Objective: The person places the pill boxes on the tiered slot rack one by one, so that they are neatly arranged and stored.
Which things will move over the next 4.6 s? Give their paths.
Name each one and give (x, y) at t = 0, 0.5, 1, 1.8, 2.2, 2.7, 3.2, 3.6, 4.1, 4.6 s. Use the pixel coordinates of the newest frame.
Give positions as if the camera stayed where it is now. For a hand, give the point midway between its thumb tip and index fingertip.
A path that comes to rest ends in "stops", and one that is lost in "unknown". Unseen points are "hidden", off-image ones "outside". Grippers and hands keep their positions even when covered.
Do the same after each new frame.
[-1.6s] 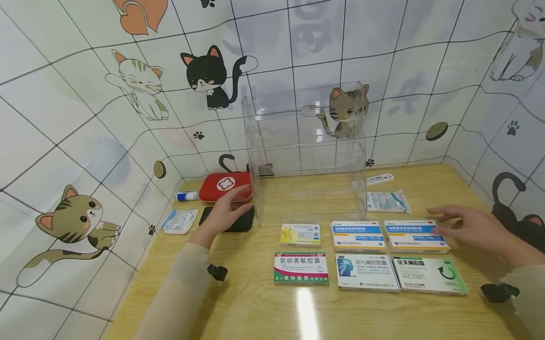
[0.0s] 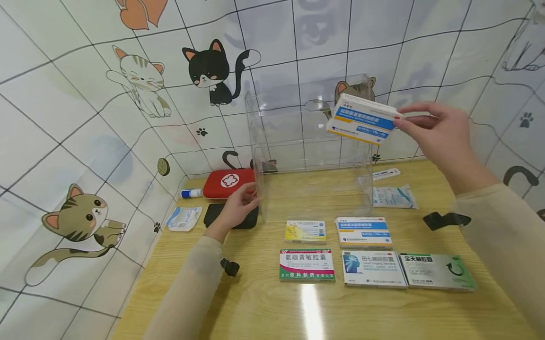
white, blue and orange pill box: (362, 120) (311, 79) (287, 86) (282, 95) stops
white and green pill box: (437, 271) (437, 271) (437, 271) (437, 271) (437, 271) (437, 271) (437, 271) (444, 268) (449, 265) (434, 193)
right hand: (402, 115) (341, 77) (313, 78) (318, 93) (347, 146) (399, 191) (440, 241) (456, 265) (471, 259) (465, 191)

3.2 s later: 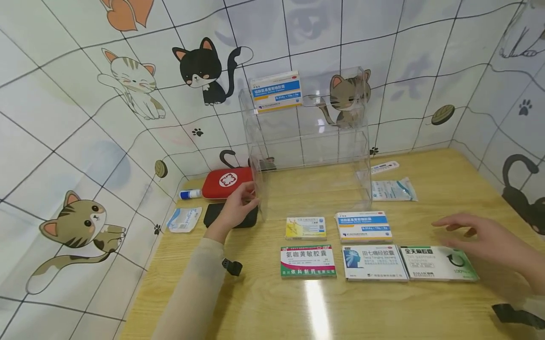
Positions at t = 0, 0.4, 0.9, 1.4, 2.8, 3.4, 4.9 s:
white and green pill box: (438, 263) (438, 264) (444, 260) (428, 189) (338, 67) (333, 81) (333, 82)
right hand: (438, 234) (456, 256) (470, 250) (463, 183) (364, 54) (359, 67) (385, 217)

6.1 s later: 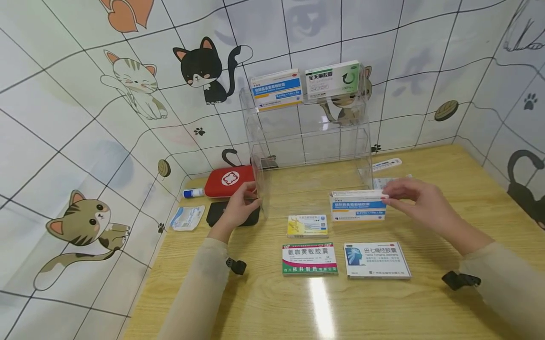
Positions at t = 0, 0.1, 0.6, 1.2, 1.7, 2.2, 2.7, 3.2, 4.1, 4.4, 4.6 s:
white, blue and orange pill box: (358, 205) (352, 193) (312, 125) (286, 114) (282, 120) stops
right hand: (387, 196) (382, 185) (343, 120) (311, 106) (306, 111) (334, 158) (374, 209) (392, 249) (402, 253) (404, 251) (405, 246)

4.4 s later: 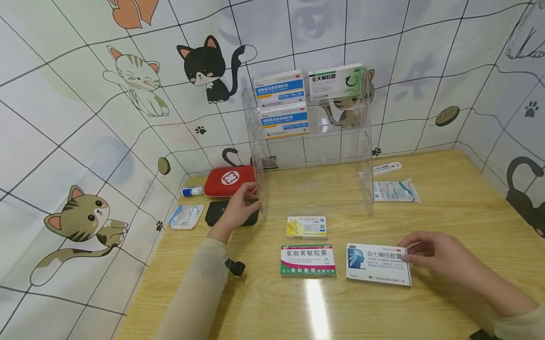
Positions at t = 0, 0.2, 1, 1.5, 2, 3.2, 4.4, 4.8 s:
white pill box with blue head picture: (378, 263) (378, 262) (353, 141) (344, 88) (337, 99) (333, 113) stops
pink, green and white pill box: (307, 261) (307, 261) (307, 261) (307, 261) (307, 261) (307, 261) (309, 262) (307, 239)
right hand: (404, 254) (404, 249) (387, 137) (377, 80) (366, 88) (352, 138) (332, 256) (333, 227)

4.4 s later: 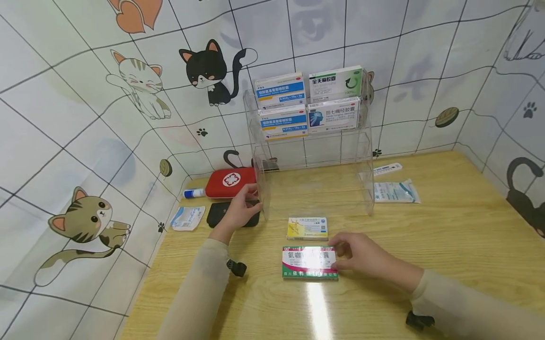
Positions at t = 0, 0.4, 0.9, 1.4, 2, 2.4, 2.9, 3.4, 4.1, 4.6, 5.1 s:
pink, green and white pill box: (310, 263) (308, 239) (294, 165) (287, 144) (283, 151) stops
small yellow and white pill box: (307, 228) (307, 228) (307, 228) (307, 228) (307, 228) (307, 228) (307, 228) (310, 230) (313, 220) (331, 154) (337, 138)
right hand: (333, 256) (334, 227) (323, 162) (314, 139) (314, 151) (328, 196) (328, 228) (327, 230) (335, 213) (356, 149) (362, 130)

